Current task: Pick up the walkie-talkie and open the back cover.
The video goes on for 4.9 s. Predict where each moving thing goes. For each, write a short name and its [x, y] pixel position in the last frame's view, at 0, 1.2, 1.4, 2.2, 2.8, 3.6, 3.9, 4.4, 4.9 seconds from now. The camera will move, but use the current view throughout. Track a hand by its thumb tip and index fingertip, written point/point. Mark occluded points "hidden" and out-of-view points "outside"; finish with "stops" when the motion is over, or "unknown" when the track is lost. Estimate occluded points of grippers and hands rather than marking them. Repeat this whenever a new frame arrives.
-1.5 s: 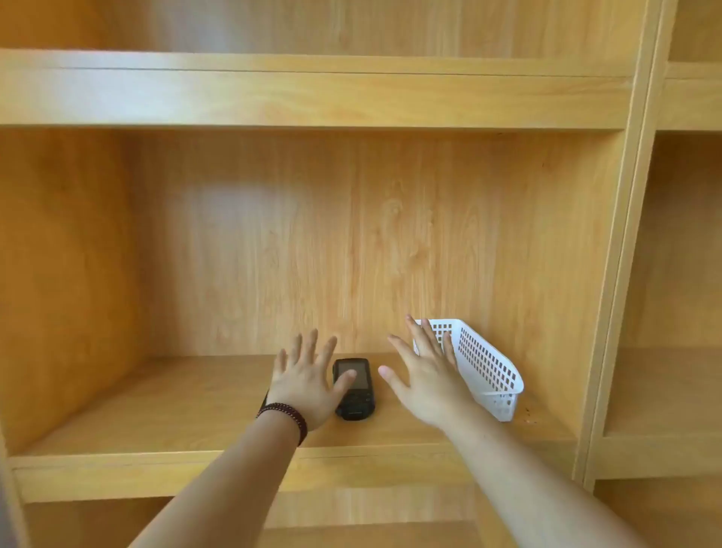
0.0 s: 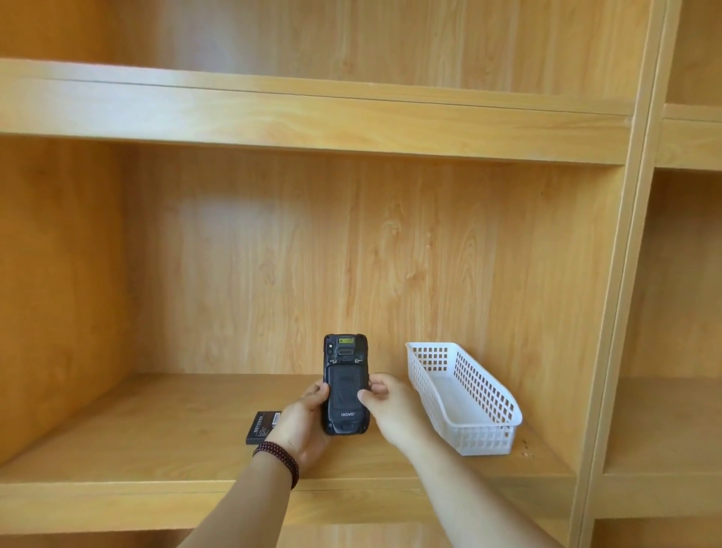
black walkie-talkie: [345, 384] [344, 395] [346, 395] [346, 397] [356, 399] [355, 388] stops
black back cover: [345, 394] [345, 406] [346, 406] [347, 408] [357, 410] [356, 400] stops
left hand: [328, 387]/[344, 384] [328, 357]/[336, 340] [329, 357]/[338, 340] [332, 357]/[339, 340] [338, 361]/[344, 345] [337, 351]/[342, 333] [335, 350]/[340, 331] [332, 348]/[339, 331] [334, 361]/[341, 330]
right hand: [361, 389]/[365, 376] [356, 408]/[362, 383] [365, 376]/[371, 359] [370, 386]/[373, 377] [369, 356]/[372, 356] [366, 373]/[367, 358] [359, 374]/[361, 358] stops

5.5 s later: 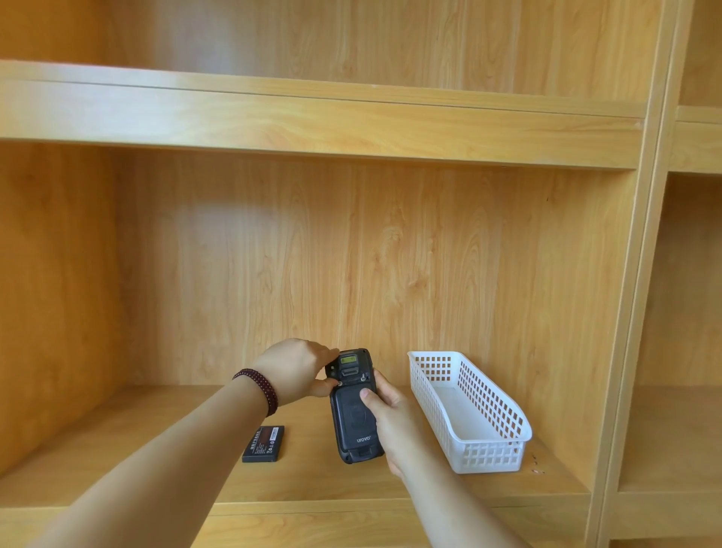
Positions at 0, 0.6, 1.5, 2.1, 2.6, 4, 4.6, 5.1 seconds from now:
black walkie-talkie: [355, 406] [357, 405] [353, 403] [348, 408] [350, 403] [345, 397] [341, 400] [331, 403]
black back cover: [358, 417] [359, 416] [353, 414] [347, 421] [348, 415] [343, 409] [339, 412] [326, 413]
left hand: [340, 375]/[341, 344] [336, 376]/[332, 353] [330, 367]/[334, 343] [331, 367]/[332, 351] [334, 375]/[331, 351] [330, 358]/[335, 339] [324, 360]/[330, 341] [319, 361]/[325, 345]
right hand: [361, 391]/[362, 367] [364, 392]/[361, 368] [358, 388]/[360, 364] [356, 397]/[355, 371] [355, 392]/[360, 366] [353, 384]/[360, 368] [348, 388]/[349, 368] [333, 453]/[326, 426]

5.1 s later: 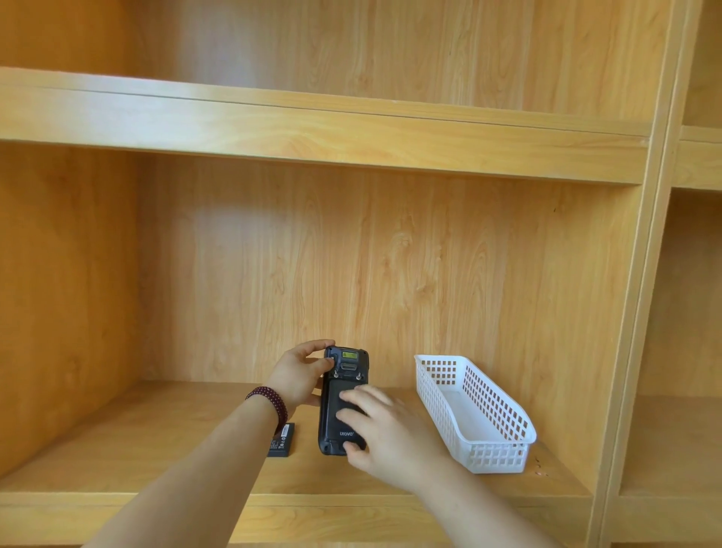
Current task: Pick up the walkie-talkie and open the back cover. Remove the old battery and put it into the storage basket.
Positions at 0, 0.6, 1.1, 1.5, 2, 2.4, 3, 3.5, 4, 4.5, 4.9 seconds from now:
black back cover: [340, 410] [351, 400] [352, 402] [352, 398] [359, 383] [388, 422] [411, 449] stops
right hand: [345, 449]/[338, 423] [328, 401]/[355, 365] [332, 409]/[357, 373] [333, 405]/[358, 372] [339, 385]/[368, 353] [379, 428]/[392, 425] [352, 411]/[354, 385] [345, 425]/[342, 399] [351, 454]/[346, 416] [340, 427]/[347, 393] [334, 409]/[353, 386]

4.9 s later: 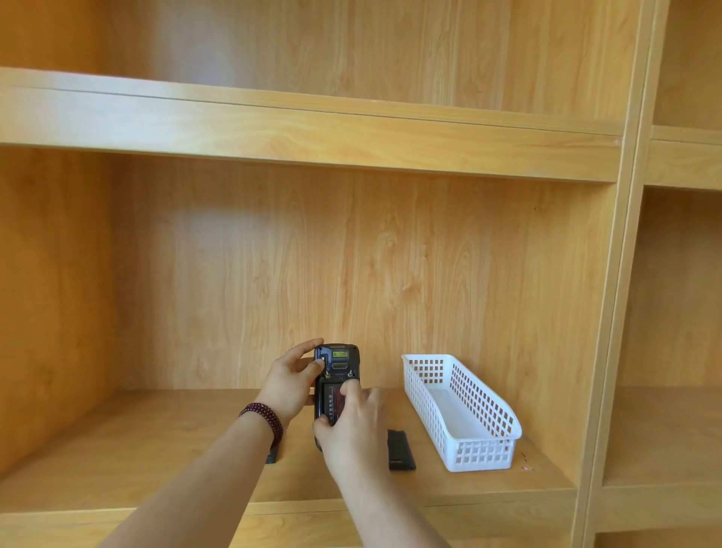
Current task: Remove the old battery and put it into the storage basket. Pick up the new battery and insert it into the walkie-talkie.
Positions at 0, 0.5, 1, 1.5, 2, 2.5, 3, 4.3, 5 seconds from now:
black walkie-talkie: [336, 395] [344, 389] [346, 383] [344, 391] [359, 391] [355, 390] [344, 387] [341, 404] [340, 398]
black battery with red and white label: [335, 404] [344, 403] [412, 350] [444, 395] [449, 428] [450, 419] stops
black battery with red and white label: [272, 454] [272, 454] [272, 454] [272, 454] [272, 454] [272, 454] [272, 454] [272, 440] [337, 407]
left hand: [320, 360]/[324, 341] [327, 355]/[330, 338] [327, 348]/[329, 329] [325, 357]/[327, 337] [341, 358]/[342, 338] [337, 356]/[339, 337] [324, 351]/[328, 332] [274, 422]/[260, 418] [336, 403]/[328, 392]
right hand: [320, 413]/[340, 388] [332, 413]/[348, 380] [400, 360]/[414, 337] [436, 396]/[447, 400] [443, 420]/[450, 421] [439, 364]/[445, 373] [355, 383]/[345, 390] [356, 396]/[346, 393] [355, 387]/[341, 387]

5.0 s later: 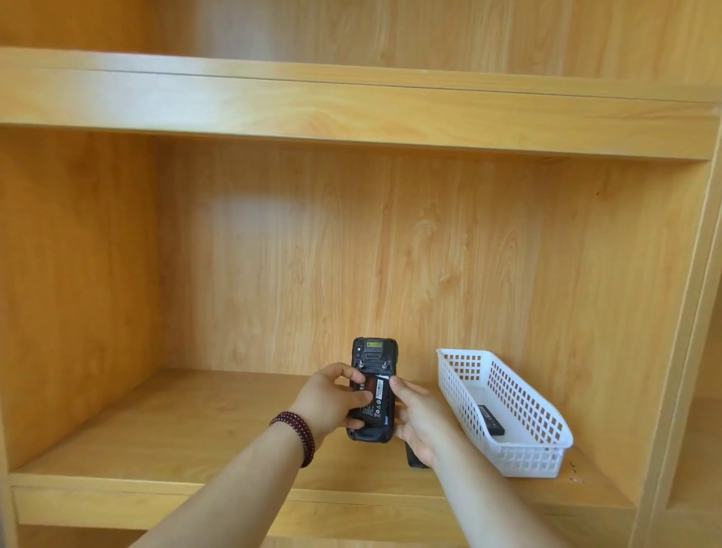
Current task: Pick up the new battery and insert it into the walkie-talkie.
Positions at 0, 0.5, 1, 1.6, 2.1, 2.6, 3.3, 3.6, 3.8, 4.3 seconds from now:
black walkie-talkie: [373, 390] [379, 386] [379, 386] [379, 378] [374, 369] [374, 370] [375, 369] [372, 378] [370, 382] [363, 384]
black battery with red and white label: [371, 400] [379, 397] [380, 398] [380, 387] [373, 379] [373, 380] [374, 381] [372, 392] [370, 395] [363, 397]
left hand: [370, 396]/[363, 383] [387, 415]/[388, 377] [383, 407]/[387, 369] [374, 387]/[381, 360] [368, 383]/[364, 375] [366, 386]/[361, 374] [371, 393]/[368, 362] [373, 376]/[367, 355] [365, 368]/[363, 356] [357, 372]/[355, 363]
right hand: [390, 380]/[375, 379] [395, 378]/[379, 379] [395, 375]/[377, 376] [398, 368]/[381, 368] [380, 381]/[370, 363] [379, 382]/[372, 364] [380, 366]/[372, 361] [376, 375]/[369, 370] [374, 377]/[368, 371] [367, 381]/[370, 372]

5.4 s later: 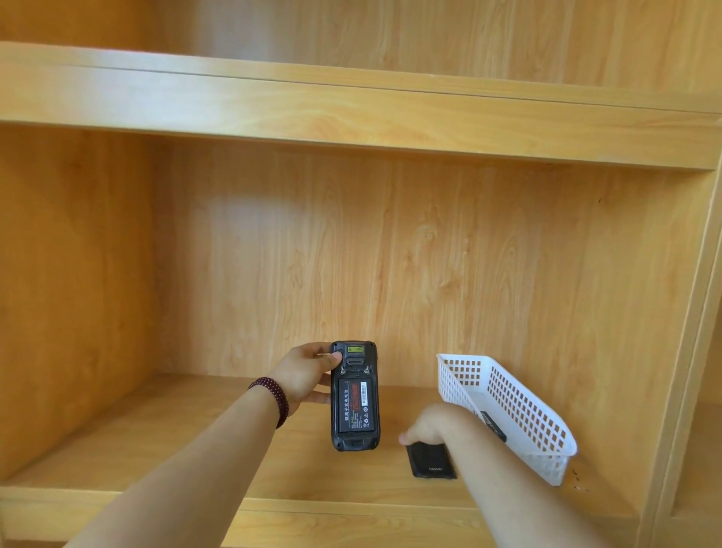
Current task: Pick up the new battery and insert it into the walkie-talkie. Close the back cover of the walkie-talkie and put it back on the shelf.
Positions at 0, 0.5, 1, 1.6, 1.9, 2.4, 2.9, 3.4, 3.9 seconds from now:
black walkie-talkie: [355, 395] [363, 397] [361, 398] [364, 396] [362, 396] [366, 394] [370, 399] [373, 389] [371, 384]
black back cover: [430, 459] [430, 458] [412, 383] [372, 401] [371, 402] [375, 402] [376, 410] [377, 402] [374, 397]
left hand: [340, 355]/[347, 356] [348, 356]/[355, 356] [348, 356]/[352, 347] [353, 350]/[356, 342] [350, 351]/[351, 344] [354, 349]/[355, 342] [359, 352]/[362, 343] [357, 345]/[360, 335] [363, 368]/[357, 324]
right hand: [401, 441]/[429, 434] [411, 454]/[439, 437] [413, 369]/[417, 356] [372, 389]/[368, 364] [371, 389]/[367, 366] [378, 391]/[369, 366] [376, 393]/[374, 361] [377, 384]/[375, 380] [379, 368]/[372, 371]

